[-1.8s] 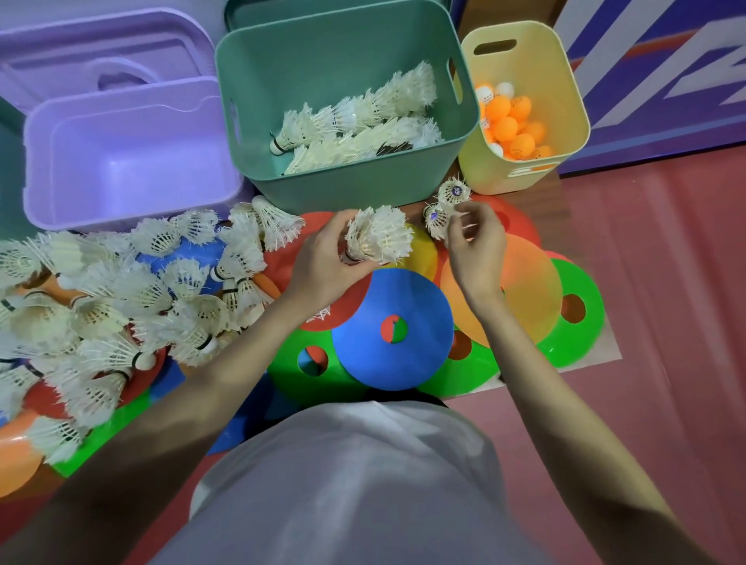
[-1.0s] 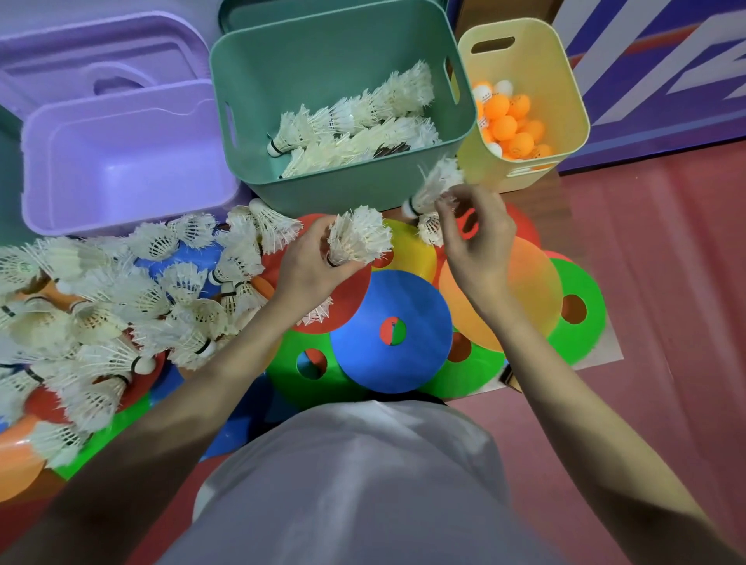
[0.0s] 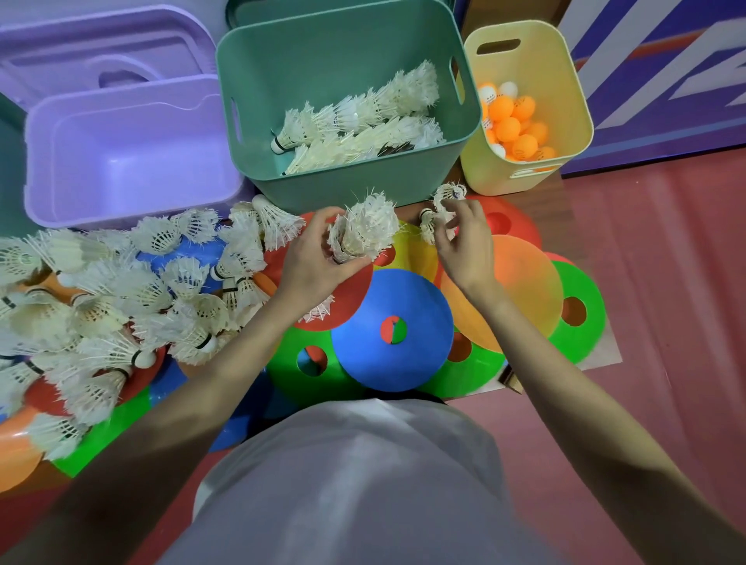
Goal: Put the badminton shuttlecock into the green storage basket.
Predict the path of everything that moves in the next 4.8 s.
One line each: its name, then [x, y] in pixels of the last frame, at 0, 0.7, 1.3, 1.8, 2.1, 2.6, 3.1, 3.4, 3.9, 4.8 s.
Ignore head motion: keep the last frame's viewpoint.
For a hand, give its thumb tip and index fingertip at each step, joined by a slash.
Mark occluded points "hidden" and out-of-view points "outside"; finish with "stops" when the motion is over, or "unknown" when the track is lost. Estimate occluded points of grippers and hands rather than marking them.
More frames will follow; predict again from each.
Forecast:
stack of white shuttlecocks: [362, 228] [346, 230] [360, 230] [365, 222] [359, 215] [354, 202] [365, 189] [358, 121] [348, 108] [336, 127]
white shuttlecock: [434, 225] [419, 192] [380, 217] hidden hidden hidden hidden hidden hidden hidden
white shuttlecock: [449, 197] [449, 197] [449, 197] [448, 200] [444, 193] [435, 177] [400, 176] hidden hidden hidden
left hand: [375, 256]/[346, 214] [360, 259]/[327, 215] [363, 266]/[339, 217] [363, 258]/[338, 211] [356, 250]/[330, 203] [350, 238]/[326, 183] [350, 230]/[329, 166] [338, 168]/[308, 99] [328, 145]/[309, 93] [308, 150]/[299, 120]
right hand: [443, 222]/[442, 203] [443, 178]/[439, 186] [396, 204]/[394, 217] [459, 204]/[466, 195] unknown

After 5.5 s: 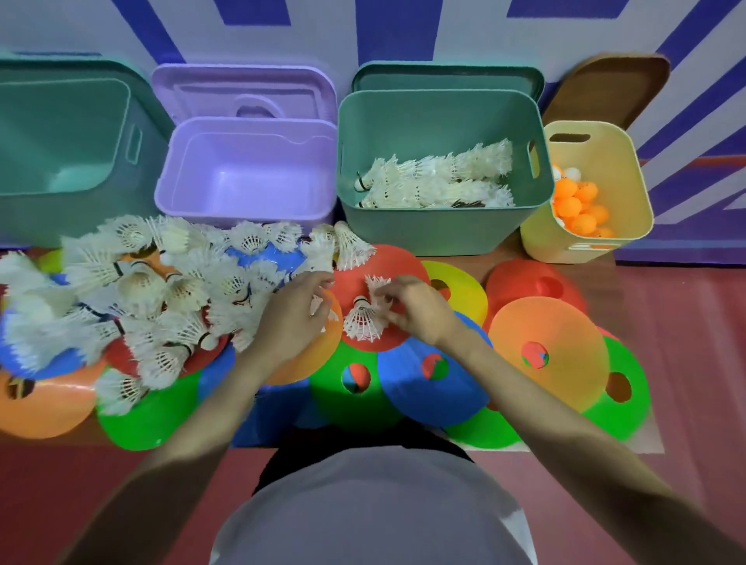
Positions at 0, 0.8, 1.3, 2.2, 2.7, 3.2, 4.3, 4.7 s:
stack of white shuttlecocks: [364, 319] [336, 326] [322, 319] [346, 301] [317, 287] [309, 294] [246, 297] [238, 311]
white shuttlecock: [379, 291] [379, 291] [376, 293] [355, 290] hidden hidden hidden hidden
white shuttlecock: hidden hidden hidden hidden hidden hidden [308, 276] [294, 267]
left hand: [327, 299]/[332, 280] [323, 349]/[321, 299] [321, 342]/[309, 300] [351, 327]/[334, 291] [319, 316]/[295, 280] [310, 326]/[288, 290] [248, 336]/[214, 303] [238, 349]/[206, 314]
right hand: [376, 312]/[379, 298] [355, 311]/[353, 320] [393, 299]/[381, 275] [365, 310]/[358, 305] [379, 262]/[370, 245] [383, 239]/[380, 248] [314, 290]/[324, 273] [307, 265]/[307, 269]

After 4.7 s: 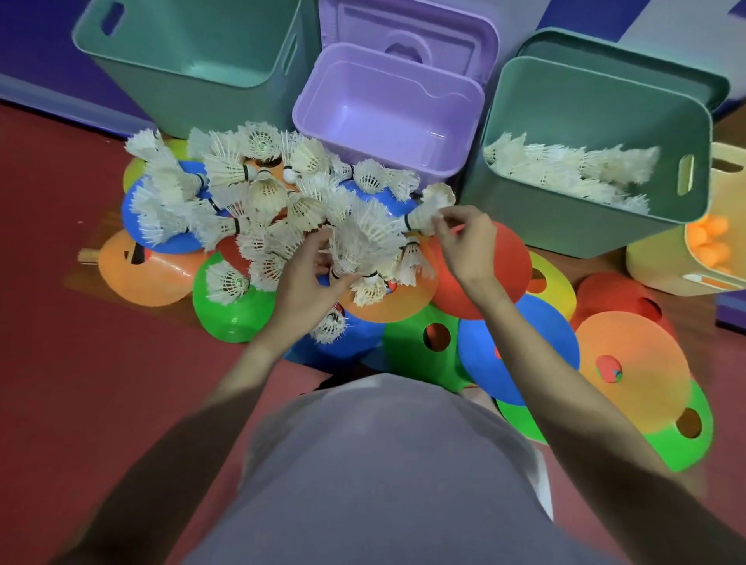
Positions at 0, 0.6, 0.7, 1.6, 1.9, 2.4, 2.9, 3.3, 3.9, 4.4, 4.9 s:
stack of white shuttlecocks: [365, 241] [382, 242] [380, 243] [371, 238] [373, 236] [452, 218] [630, 183] [680, 139] [647, 167] [639, 162] [612, 170]
white shuttlecock: [425, 215] [399, 229] [397, 228] hidden hidden hidden hidden hidden hidden hidden hidden
white shuttlecock: [410, 262] [410, 262] [410, 262] [410, 262] [431, 254] [568, 199] outside hidden hidden hidden hidden
left hand: [359, 275]/[338, 236] [380, 282]/[356, 232] [382, 284]/[357, 227] [365, 277]/[344, 236] [366, 278]/[346, 236] [431, 256]/[426, 209] [582, 203]/[592, 147] [621, 156]/[648, 110] [592, 185]/[616, 159] [595, 182]/[597, 156] [582, 180]/[588, 152]
right hand: [440, 217]/[436, 221] [419, 234]/[411, 233] [417, 231]/[411, 231] [427, 274]/[427, 255] [446, 236]/[445, 244] [565, 197]/[554, 208] [683, 187]/[689, 175] outside [723, 155]/[714, 148] [716, 137]/[691, 152] [664, 179]/[666, 156]

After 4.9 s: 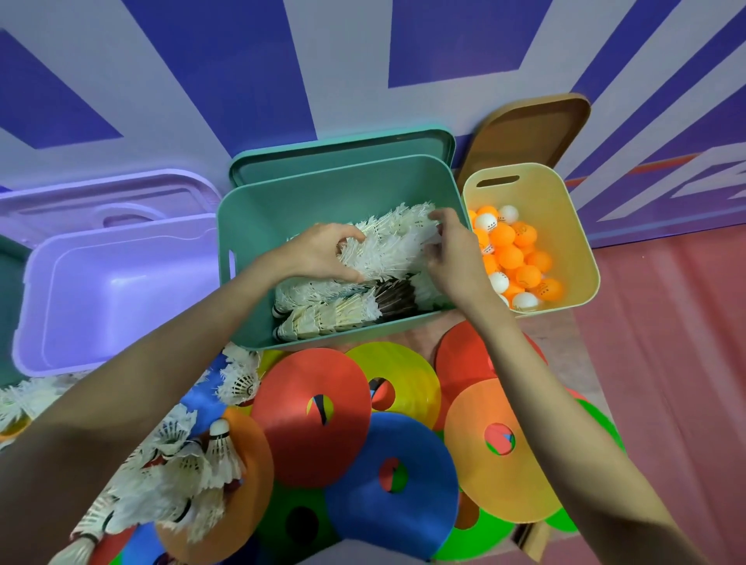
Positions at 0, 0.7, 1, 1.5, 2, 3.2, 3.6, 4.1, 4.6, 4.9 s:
stack of white shuttlecocks: [390, 253] [387, 263] [382, 260] [388, 277] stops
stack of white shuttlecocks: hidden hidden hidden hidden hidden [45, 526] [66, 542] [42, 564] [34, 558] [43, 562]
white shuttlecock: hidden hidden hidden hidden hidden [143, 504] [29, 532] [42, 544] hidden hidden
white shuttlecock: hidden hidden hidden hidden hidden hidden hidden hidden [113, 459] [24, 507]
left hand: [366, 277]/[365, 236] [368, 284]/[358, 259] [362, 272]/[354, 246] [177, 398]/[185, 378] [142, 514]/[142, 488] [57, 561]/[40, 532] outside/[49, 535] outside/[40, 537] outside/[6, 561] outside/[23, 561]
right hand: [437, 248]/[430, 222] [434, 253]/[428, 241] [422, 257]/[422, 237] [285, 411]/[277, 386] [264, 412]/[248, 396] [163, 511]/[157, 500] [56, 533]/[61, 525] [48, 563]/[37, 550] [141, 470]/[139, 467] [47, 509]/[57, 503]

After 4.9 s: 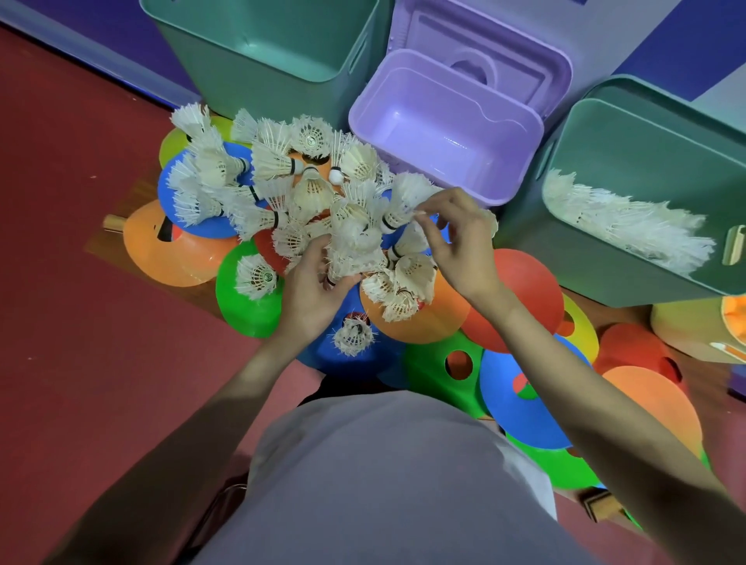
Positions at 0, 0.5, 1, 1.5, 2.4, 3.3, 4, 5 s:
stack of white shuttlecocks: [354, 248] [388, 238] [348, 254] [335, 279] [401, 294] [385, 259] [477, 248] [659, 159]
white shuttlecock: [406, 200] [400, 221] hidden hidden hidden hidden hidden hidden
white shuttlecock: [353, 335] [353, 335] [353, 335] [365, 315] [416, 290] hidden hidden hidden
white shuttlecock: hidden hidden hidden hidden hidden [416, 277] [519, 248] hidden
left hand: [362, 274]/[340, 239] [388, 271]/[369, 235] [350, 292]/[325, 260] [333, 315]/[310, 278] [398, 325]/[394, 271] [378, 291]/[363, 248] [456, 276]/[455, 225] [632, 180]/[638, 150]
right hand: [422, 211]/[418, 214] [421, 242]/[416, 229] [373, 318]/[379, 313] [390, 301]/[385, 311] [439, 279]/[434, 287] [416, 297]/[421, 297] [548, 250]/[543, 258] [685, 187]/[679, 182]

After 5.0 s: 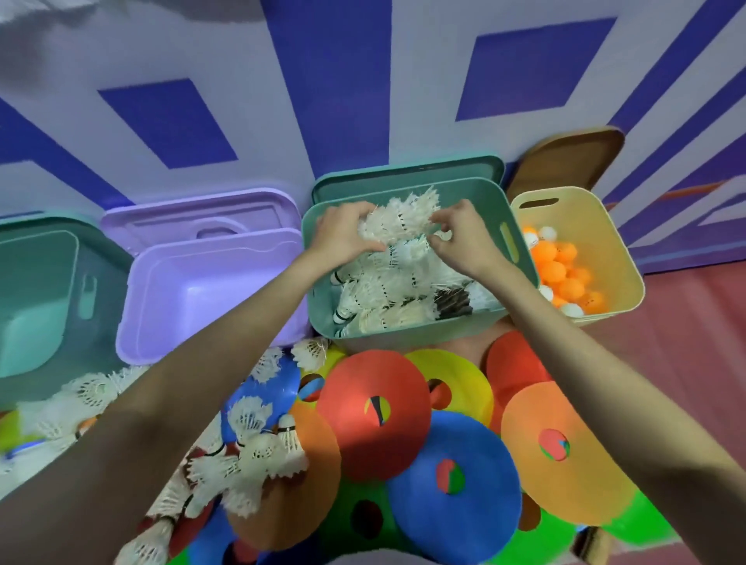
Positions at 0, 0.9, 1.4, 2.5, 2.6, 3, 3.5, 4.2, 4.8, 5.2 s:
stack of white shuttlecocks: [399, 218] [378, 250] [373, 255] stops
stack of white shuttlecocks: hidden hidden hidden [235, 477] [223, 476] [178, 484] [197, 485] [186, 496] [169, 500] [195, 489]
white shuttlecock: hidden hidden hidden [265, 486] [265, 486] [274, 462] [252, 461] [185, 493] hidden hidden
white shuttlecock: hidden hidden hidden hidden hidden hidden hidden hidden [261, 477] [219, 469]
left hand: [388, 251]/[378, 221] [356, 251]/[355, 226] [271, 328]/[276, 306] [245, 501]/[218, 454] [238, 496]/[206, 458] [204, 501]/[162, 472] [219, 502]/[181, 470] [212, 516]/[164, 485] [195, 516]/[146, 488] [214, 509]/[175, 473]
right hand: [429, 232]/[427, 226] [405, 254]/[416, 246] [330, 333]/[324, 318] [255, 456]/[255, 461] [254, 447]/[258, 455] [290, 479]/[290, 452] [283, 430]/[282, 433] [243, 461]/[250, 469] [277, 455]/[280, 460] [248, 450]/[237, 463]

